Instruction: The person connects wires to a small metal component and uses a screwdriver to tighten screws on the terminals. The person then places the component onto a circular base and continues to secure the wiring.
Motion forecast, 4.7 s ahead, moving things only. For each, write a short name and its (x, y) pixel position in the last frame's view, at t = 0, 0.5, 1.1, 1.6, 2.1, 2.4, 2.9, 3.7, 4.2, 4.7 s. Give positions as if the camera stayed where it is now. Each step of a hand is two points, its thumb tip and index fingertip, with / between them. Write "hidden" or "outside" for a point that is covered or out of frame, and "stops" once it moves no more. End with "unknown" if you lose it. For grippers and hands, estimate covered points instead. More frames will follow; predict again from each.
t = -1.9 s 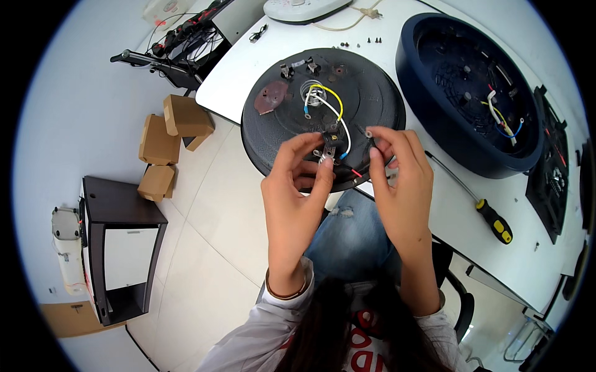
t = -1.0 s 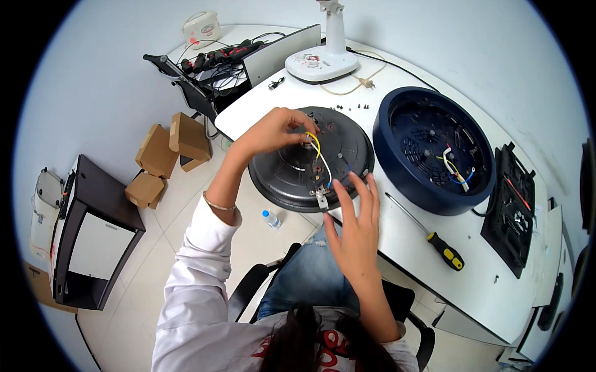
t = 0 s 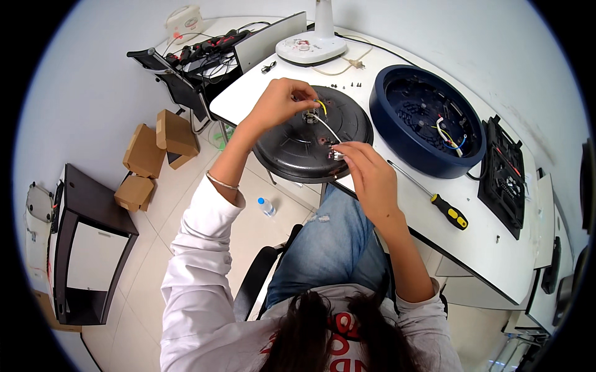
metal thermostat component: (335, 153) (337, 163) (344, 143) (336, 148) (337, 150) (335, 151) (335, 145) (329, 147) stops
yellow wire: (322, 105) (311, 129) (312, 134) (309, 140) (310, 128) (309, 129) (308, 127) (311, 132) (308, 131) (301, 115)
left hand: (316, 106)/(314, 102) (301, 127)/(307, 118) (307, 142)/(314, 132) (304, 146)/(309, 136) (307, 148)/(311, 135) (304, 149)/(310, 136) (303, 150)/(312, 139) (317, 159)/(317, 147) (302, 142)/(309, 124) (300, 139)/(299, 128)
right hand: (347, 161)/(339, 147) (351, 176)/(348, 168) (354, 155)/(356, 146) (343, 162)/(342, 154) (341, 165)/(341, 156) (335, 172)/(334, 159) (334, 170)/(335, 154) (345, 152)/(341, 128) (328, 158)/(326, 135) (325, 158)/(326, 134)

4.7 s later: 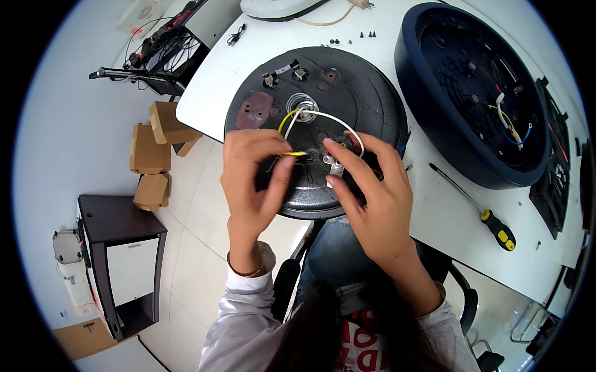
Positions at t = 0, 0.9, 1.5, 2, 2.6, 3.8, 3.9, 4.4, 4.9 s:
yellow wire: (283, 124) (274, 128) (276, 125) (277, 122) (283, 125) (284, 125) (284, 123) (285, 112) (287, 110)
left hand: (293, 157)/(286, 146) (292, 170)/(284, 152) (266, 181)/(279, 165) (273, 178)/(286, 163) (309, 168)/(310, 159) (308, 173)/(316, 153) (310, 171)/(317, 152) (303, 163)/(315, 144) (311, 165)/(315, 149)
right hand: (336, 179)/(332, 144) (338, 179)/(332, 145) (337, 179)/(331, 145) (336, 177)/(332, 143) (337, 176)/(331, 143) (338, 174)/(335, 144) (339, 174)/(334, 144) (338, 174)/(335, 141) (336, 183)/(335, 161)

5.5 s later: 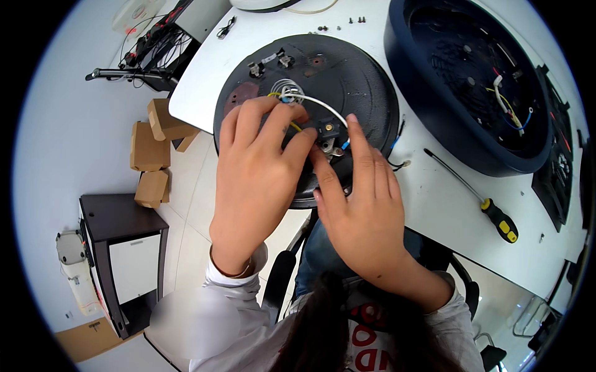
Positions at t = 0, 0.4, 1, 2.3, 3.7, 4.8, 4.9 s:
metal thermostat component: (329, 143) (328, 141) (333, 147) (331, 151) (323, 167) (337, 158) (337, 158)
yellow wire: (293, 125) (274, 97) (280, 97) (300, 140) (294, 140) (266, 134) (265, 134)
black wire with ring terminal: (395, 142) (395, 142) (383, 120) (360, 147) hidden hidden hidden
left hand: (298, 154)/(302, 136) (304, 142)/(305, 132) (303, 146)/(305, 135) (303, 149)/(304, 136) (304, 154)/(304, 144) (280, 145)/(279, 137) (280, 145)/(279, 137)
right hand: (334, 180)/(326, 151) (338, 181)/(321, 150) (388, 136)/(391, 107) (350, 146)/(351, 141) (340, 158)/(337, 151) (518, 205)/(522, 194) (517, 203)/(521, 192)

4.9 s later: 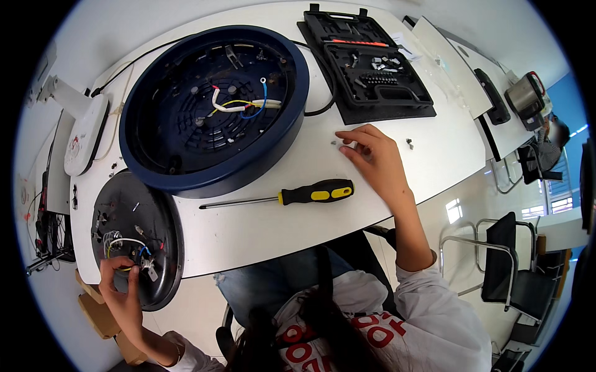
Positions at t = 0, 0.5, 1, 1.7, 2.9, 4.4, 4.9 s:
yellow wire: (121, 270) (131, 262) (137, 257) (137, 258) (138, 264) stops
black wire with ring terminal: hidden hidden (138, 231) (138, 231) (138, 231) (143, 226) (142, 244)
small silver screw: (333, 142) (252, 200) (171, 262) (158, 253) (156, 256) stops
left hand: (134, 270)/(128, 266) (142, 264)/(133, 259) (147, 255)/(137, 251) (146, 257)/(137, 254) (148, 264)/(138, 256) (148, 267)/(143, 264) (150, 266)/(143, 261)
right hand: (346, 149)/(342, 137) (357, 138)/(353, 130) (180, 263)/(172, 259) (162, 256)/(156, 251) (162, 258)/(155, 253) (161, 226)/(145, 221) (156, 233)/(146, 232)

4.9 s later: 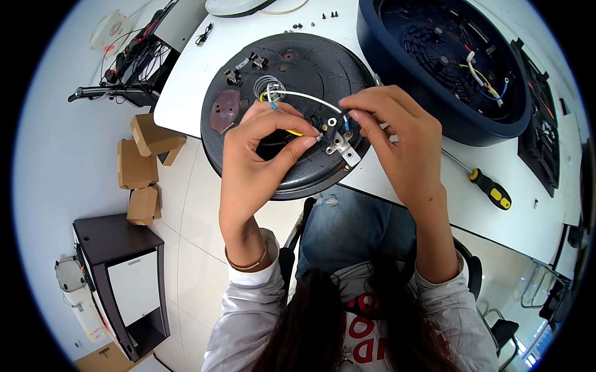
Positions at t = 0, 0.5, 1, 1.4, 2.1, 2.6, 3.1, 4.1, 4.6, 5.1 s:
metal thermostat component: (340, 142) (340, 142) (340, 142) (340, 142) (340, 142) (340, 142) (335, 139) (327, 115) stops
yellow wire: (292, 132) (289, 129) (284, 121) (278, 117) (278, 107) (275, 108) (270, 102) (280, 111) (278, 108) hidden
black wire with ring terminal: (345, 113) (335, 123) (319, 120) (315, 120) (320, 113) (322, 103) (329, 90) (339, 84) (338, 86) (340, 82)
small silver screw: (319, 137) (317, 135) (314, 130) (309, 126) (307, 120) (303, 116) (297, 108) (312, 114) hidden hidden
left hand: (312, 144)/(311, 133) (309, 142)/(306, 131) (303, 135)/(302, 126) (302, 131)/(300, 121) (301, 123)/(302, 109) (296, 119)/(297, 110) (290, 112)/(290, 102) (303, 116)/(297, 112) (301, 116)/(294, 112) (300, 109)/(295, 106)
right hand: (359, 115)/(350, 105) (356, 121)/(333, 108) (342, 116)/(326, 108) (334, 112)/(325, 110) (326, 111)/(322, 101) (339, 108)/(334, 85) (338, 153)/(339, 134) (330, 125)/(333, 109) (327, 133)/(331, 112) (327, 128)/(336, 112)

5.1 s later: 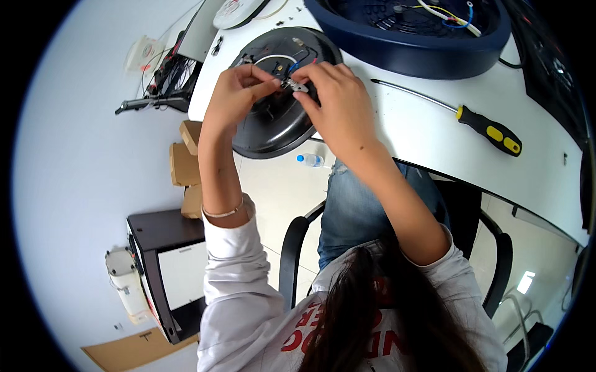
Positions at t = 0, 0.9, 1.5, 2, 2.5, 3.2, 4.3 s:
black wire with ring terminal: (304, 57) (300, 51) (303, 51) (302, 52) (298, 54) (297, 53) (288, 55)

